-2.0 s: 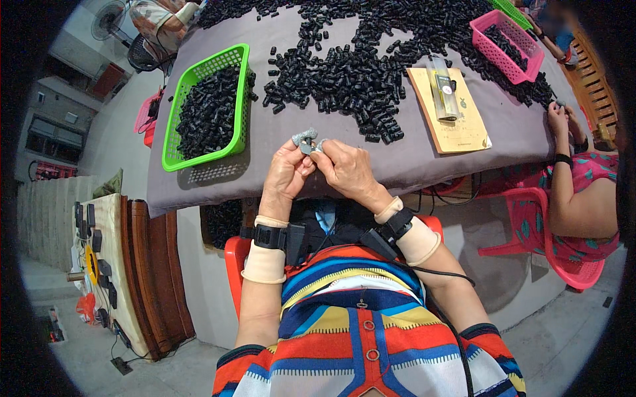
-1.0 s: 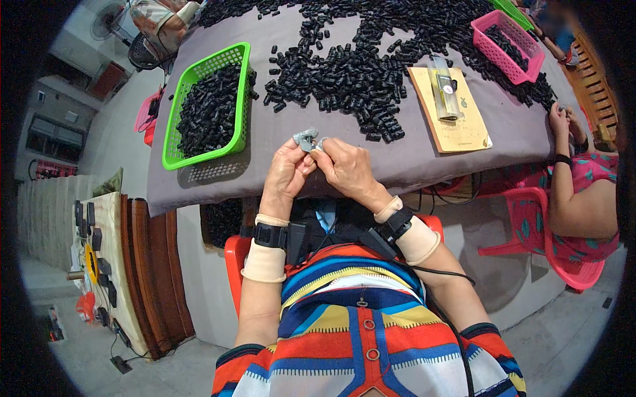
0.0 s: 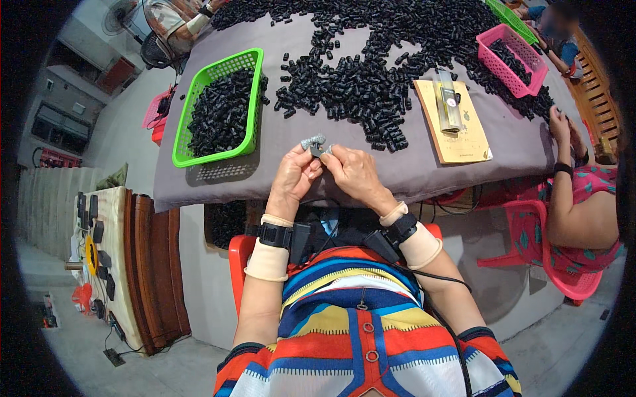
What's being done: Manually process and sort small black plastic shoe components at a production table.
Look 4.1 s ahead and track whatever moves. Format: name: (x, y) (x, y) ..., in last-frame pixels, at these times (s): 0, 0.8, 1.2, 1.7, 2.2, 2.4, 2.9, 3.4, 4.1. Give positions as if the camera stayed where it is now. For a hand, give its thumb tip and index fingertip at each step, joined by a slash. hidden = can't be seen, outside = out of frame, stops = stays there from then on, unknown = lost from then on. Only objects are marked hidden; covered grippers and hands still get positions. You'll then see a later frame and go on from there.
small trimming knife: (322, 152) (334, 140) (340, 135) (345, 133) (344, 134) (345, 133) (343, 133) (339, 134) (326, 151)
small black plastic piece: (316, 147) (278, 130) hidden hidden hidden hidden hidden hidden hidden
small black plastic piece: hidden hidden hidden hidden hidden (335, 125) (341, 148) (326, 146) (320, 146)
left hand: (313, 147)/(318, 138) (276, 131)/(277, 122) (291, 113)/(290, 100) (338, 111)/(328, 108) (341, 120)/(332, 112) (335, 127)/(327, 119) (344, 154)/(345, 148) (320, 144)/(325, 137) (314, 147)/(320, 137)
right hand: (327, 155)/(336, 161) (341, 146)/(350, 157) (346, 141)/(348, 151) (351, 137)/(354, 154) (350, 137)/(354, 154) (350, 137)/(354, 154) (349, 137)/(352, 153) (347, 139)/(349, 154) (333, 156)/(342, 160)

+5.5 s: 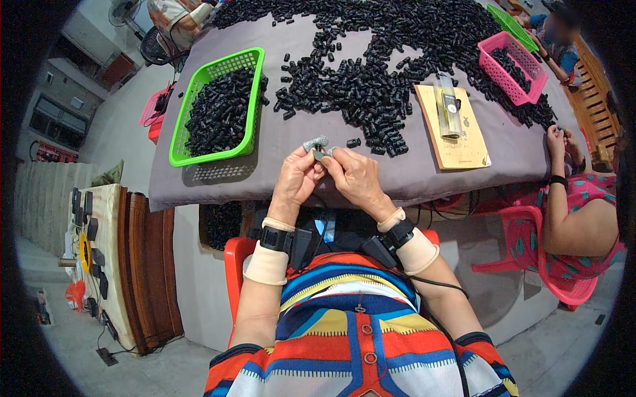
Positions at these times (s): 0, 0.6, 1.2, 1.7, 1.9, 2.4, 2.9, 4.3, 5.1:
small trimming knife: (324, 152) (323, 152) (324, 153) (324, 153) (324, 149) (331, 150) (356, 139) (326, 153) (333, 146)
small black plastic piece: (354, 143) (354, 143) (354, 143) (354, 143) (354, 143) (354, 143) hidden (319, 145) (320, 149)
left hand: (314, 148)/(321, 142) (316, 151)/(323, 141) (316, 152)/(322, 142) (317, 152)/(322, 142) (318, 152)/(324, 142) (314, 149)/(319, 144) (274, 116)/(276, 103) (313, 146)/(321, 136) (315, 146)/(321, 140)
right hand: (329, 159)/(338, 163) (324, 160)/(334, 163) (328, 160)/(337, 163) (327, 160)/(336, 164) (327, 157)/(337, 162) (336, 154)/(348, 162) (355, 139)/(358, 156) (333, 158)/(340, 160) (337, 154)/(346, 159)

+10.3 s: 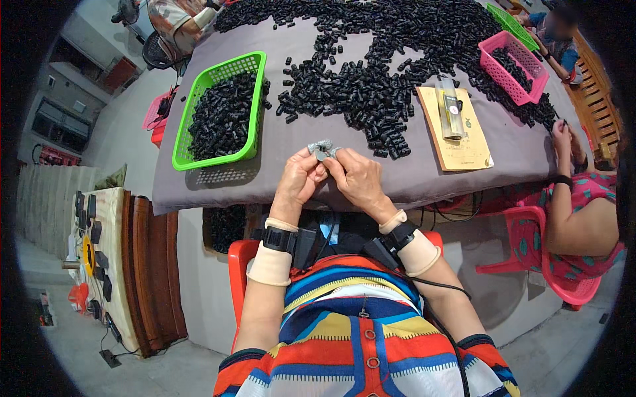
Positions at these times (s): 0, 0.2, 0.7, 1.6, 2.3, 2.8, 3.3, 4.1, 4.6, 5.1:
small trimming knife: (328, 154) (329, 154) (338, 143) (342, 143) (333, 149) (329, 155) stops
small black plastic piece: (291, 117) (291, 117) (291, 117) (311, 127) (322, 151) stops
left hand: (319, 151)/(326, 144) (318, 150)/(326, 145) (232, 108)/(231, 100) (313, 128)/(313, 122) (316, 151)/(322, 140) stops
right hand: (330, 161)/(340, 164) (331, 159)/(341, 164) (343, 149)/(353, 160) (347, 149)/(356, 161) (339, 156)/(349, 163) (333, 161)/(345, 166) stops

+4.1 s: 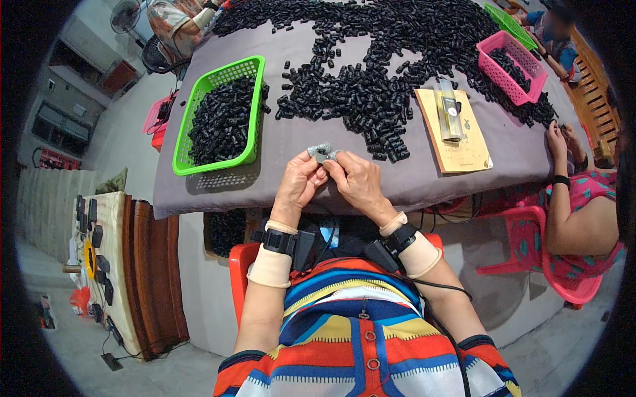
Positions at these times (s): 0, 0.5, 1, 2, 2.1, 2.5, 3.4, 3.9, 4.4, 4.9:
small trimming knife: (326, 157) (326, 157) (327, 155) (337, 149) (339, 148) (337, 149) (327, 157) (326, 157) (329, 155) (331, 153)
left hand: (319, 154)/(325, 147) (317, 155)/(324, 147) (317, 153)/(324, 146) (316, 124)/(316, 116) (326, 122)/(325, 112) (332, 125)/(328, 118) (313, 150)/(319, 141) (313, 154)/(321, 145) stops
right hand: (330, 163)/(338, 165) (330, 164)/(340, 167) (330, 161)/(341, 165) (343, 154)/(352, 165) (343, 154)/(350, 163) (343, 154)/(350, 163) (332, 164)/(343, 168) (330, 165)/(342, 168) unknown

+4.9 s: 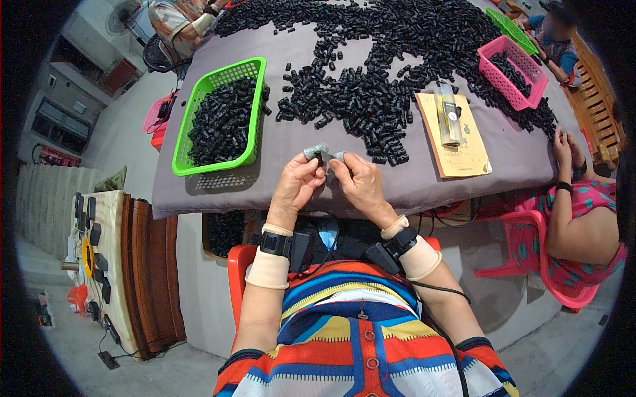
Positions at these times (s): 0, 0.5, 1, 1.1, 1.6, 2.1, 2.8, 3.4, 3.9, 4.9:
small black plastic piece: (319, 159) (322, 157) (326, 156) (325, 157) (327, 160) (319, 160) (319, 157) (318, 157) (319, 157) (264, 135)
left hand: (314, 160)/(321, 148) (320, 161)/(323, 153) (326, 165)/(331, 151) (325, 162)/(329, 151) (326, 163)/(330, 156) (316, 159)/(321, 150) (313, 159)/(320, 149) (315, 160)/(321, 152) (316, 160)/(322, 154) (262, 137)/(260, 126)

